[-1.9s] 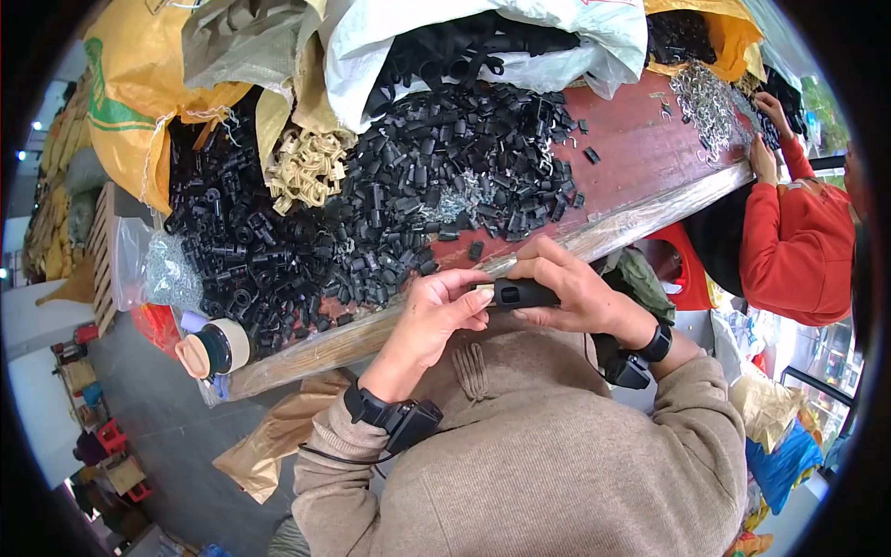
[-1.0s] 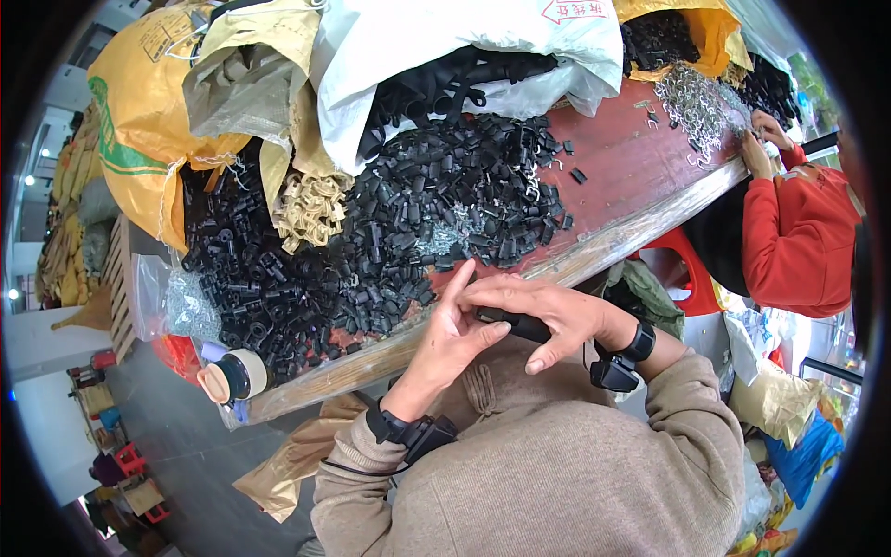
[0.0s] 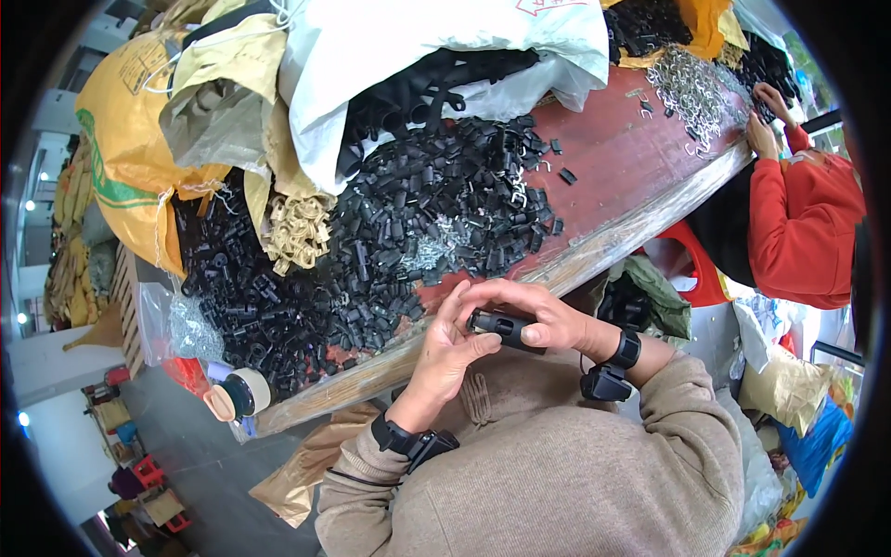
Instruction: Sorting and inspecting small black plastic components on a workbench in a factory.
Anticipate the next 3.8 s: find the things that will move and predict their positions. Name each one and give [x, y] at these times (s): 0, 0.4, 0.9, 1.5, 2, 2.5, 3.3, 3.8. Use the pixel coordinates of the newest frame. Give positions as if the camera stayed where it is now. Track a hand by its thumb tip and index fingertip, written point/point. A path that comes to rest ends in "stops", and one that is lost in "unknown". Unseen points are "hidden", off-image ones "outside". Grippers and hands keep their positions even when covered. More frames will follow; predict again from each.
black plastic handle shell: [510, 331] [527, 336] [520, 356] hidden hidden hidden hidden hidden
left hand: [496, 336]/[468, 281] [462, 270]/[470, 252] [489, 286]/[504, 258] [360, 325]/[345, 309] [437, 312]/[436, 307] [427, 310]/[422, 304] [422, 275]/[431, 282] [422, 278]/[432, 290]
right hand: [528, 339]/[466, 294] [544, 338]/[484, 317] [529, 361]/[500, 339] [552, 300]/[546, 290] [461, 247]/[464, 243] [458, 253]/[459, 245] [431, 306]/[430, 292] [434, 301]/[432, 292]

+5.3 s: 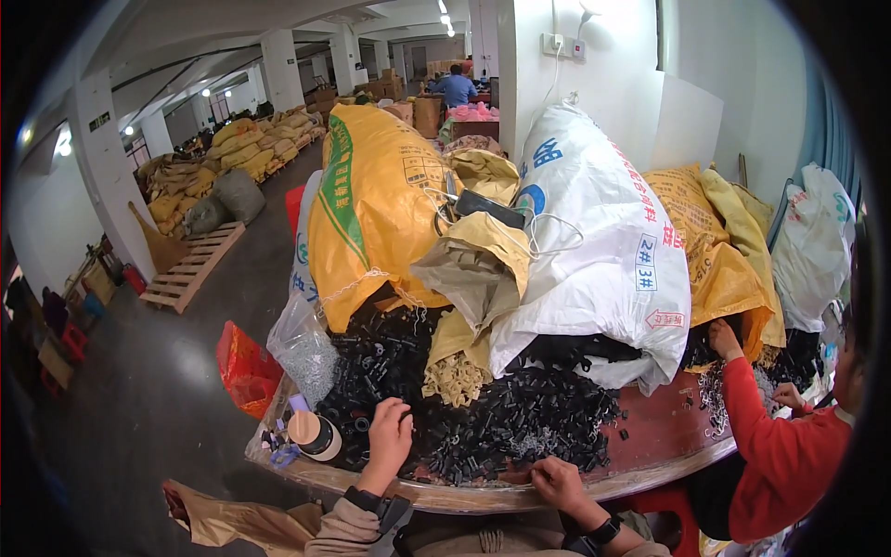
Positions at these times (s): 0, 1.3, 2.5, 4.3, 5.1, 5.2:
left hand: [414, 419]/[409, 412] [512, 468]/[524, 469] [507, 474]/[514, 472] [527, 465]/[532, 458] [515, 465]/[524, 459] [513, 463]/[523, 458]
right hand: [535, 473]/[537, 470] [533, 481]/[534, 472] [603, 429]/[606, 422] [546, 476]/[549, 470] stops

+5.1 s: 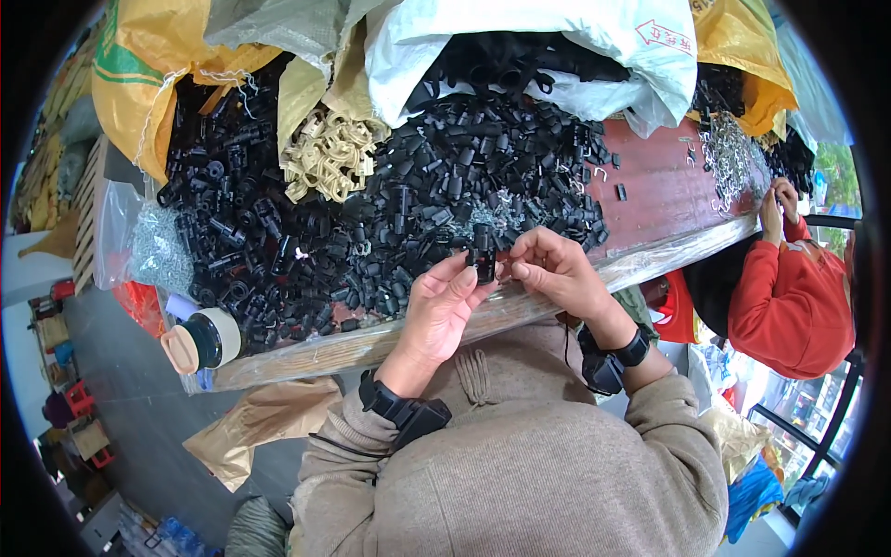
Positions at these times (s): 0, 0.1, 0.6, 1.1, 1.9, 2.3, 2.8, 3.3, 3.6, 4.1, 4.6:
black plastic tubular core: [483, 258] [480, 256] [486, 269] [497, 290] [493, 286] [352, 205] [351, 212] [467, 299] [474, 285] [492, 284] [502, 295]
beige plastic clip: hidden hidden hidden hidden hidden hidden [376, 210] [496, 319] [509, 294] [495, 302] [504, 313]
left hand: [468, 272]/[479, 254] [465, 269]/[478, 252] [472, 290]/[481, 267] [477, 304]/[493, 282] [483, 301]/[495, 283] [360, 226]/[346, 206] [343, 233]/[359, 211] [442, 314]/[462, 289] [459, 299]/[469, 277] [477, 304]/[486, 281] [489, 314]/[497, 301]
right hand: [518, 270]/[515, 263] [515, 269]/[513, 264] [516, 278]/[519, 279] [522, 303]/[523, 296] [516, 305]/[514, 298] [515, 301]/[512, 284] [506, 287]/[507, 268] [503, 329]/[494, 305] [515, 294]/[517, 289] [497, 299]/[506, 296] [513, 296]/[519, 302]

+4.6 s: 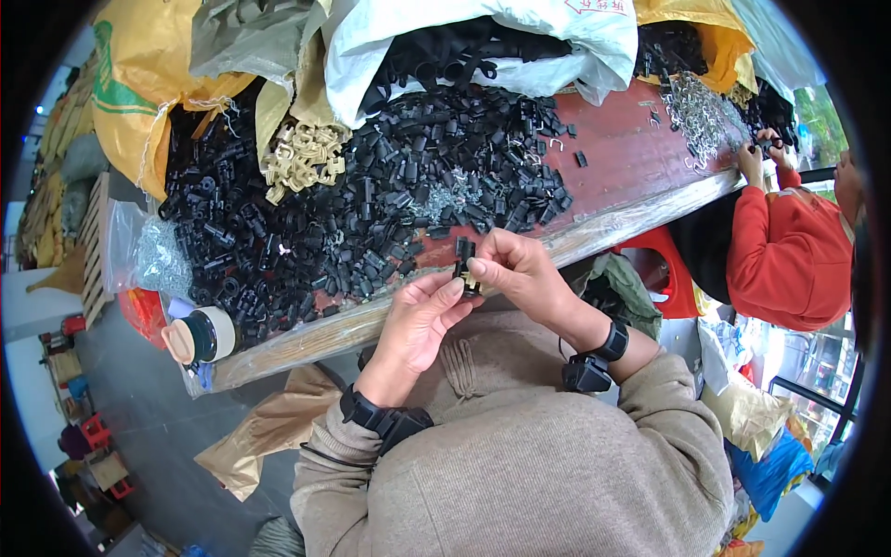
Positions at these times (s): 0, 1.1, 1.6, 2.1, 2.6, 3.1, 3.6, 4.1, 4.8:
black plastic handle shell: hidden hidden hidden hidden hidden hidden [537, 92] [501, 244] [486, 242]
black plastic tubular core: [465, 265] [477, 266] [468, 257] [464, 252] [462, 266] [418, 158] [421, 198] [445, 238] hidden
beige plastic clip: [469, 281] [475, 279] [469, 269] [466, 266] hidden hidden hidden [451, 240] hidden
small black plastic button: [581, 159] [581, 159] [579, 157] [477, 267] [472, 280] hidden hidden hidden hidden
left hand: [454, 284]/[464, 272] [460, 281]/[473, 272] [456, 270]/[468, 262] [456, 270]/[465, 253] [459, 277]/[474, 270] [406, 164]/[417, 170] [412, 195]/[421, 189] [453, 242]/[457, 227] [455, 236]/[460, 227]
right hand: [473, 262]/[483, 270] [479, 267]/[494, 263] [574, 161]/[588, 150] [487, 268]/[480, 254] [471, 292]/[470, 265] [449, 77]/[460, 57] [523, 97]/[521, 95] [491, 191]/[468, 234] [477, 174]/[451, 200]

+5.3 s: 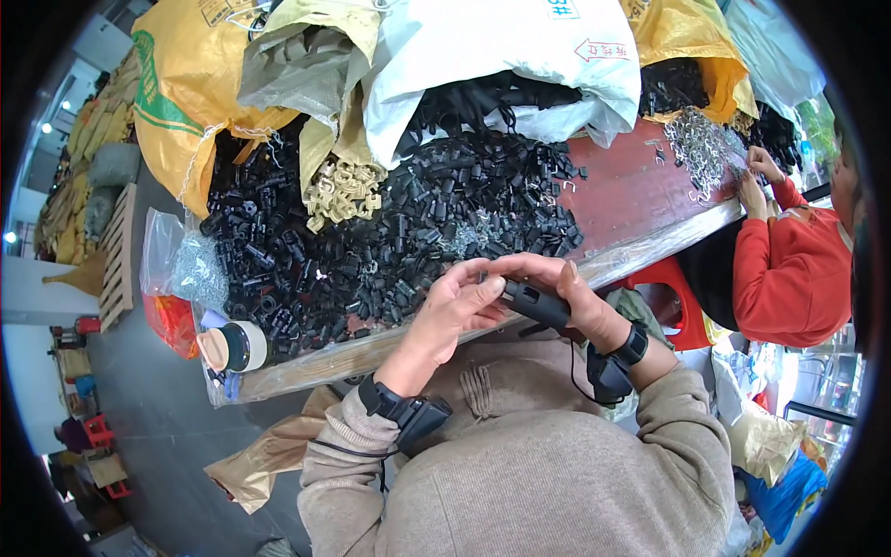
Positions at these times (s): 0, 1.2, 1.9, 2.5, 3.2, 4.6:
black plastic handle shell: [536, 304] [504, 334] [583, 336] hidden hidden hidden
left hand: [492, 278]/[490, 265] [454, 245]/[489, 241] [452, 260]/[448, 239] [398, 205]/[382, 187] [351, 280]/[333, 269] [370, 258]/[393, 267]
right hand: [580, 265]/[493, 270] [535, 309]/[463, 321] [592, 318]/[561, 325] [589, 321]/[585, 305] [503, 288]/[494, 272] [513, 253]/[518, 249]

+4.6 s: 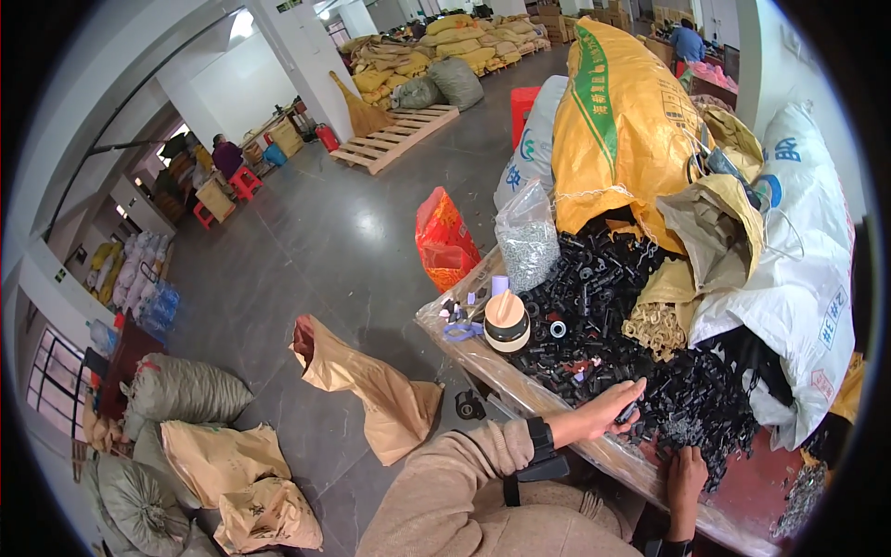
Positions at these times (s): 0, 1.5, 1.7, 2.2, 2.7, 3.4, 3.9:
black plastic tubular core: [626, 411] [673, 429] [674, 435] [674, 424] [675, 426] [659, 424] [660, 439]
left hand: [642, 379]/[640, 396] [675, 437]/[676, 426] [678, 440]/[675, 430] [683, 431]/[677, 431] [682, 429]/[676, 429] [670, 428]/[663, 436] [668, 448]/[666, 442]
right hand: [679, 457]/[684, 457] [685, 432]/[681, 443] [688, 431]/[683, 443] [690, 432]/[684, 441] [688, 432]/[682, 446] [684, 438]/[684, 441] [677, 447]/[670, 453]

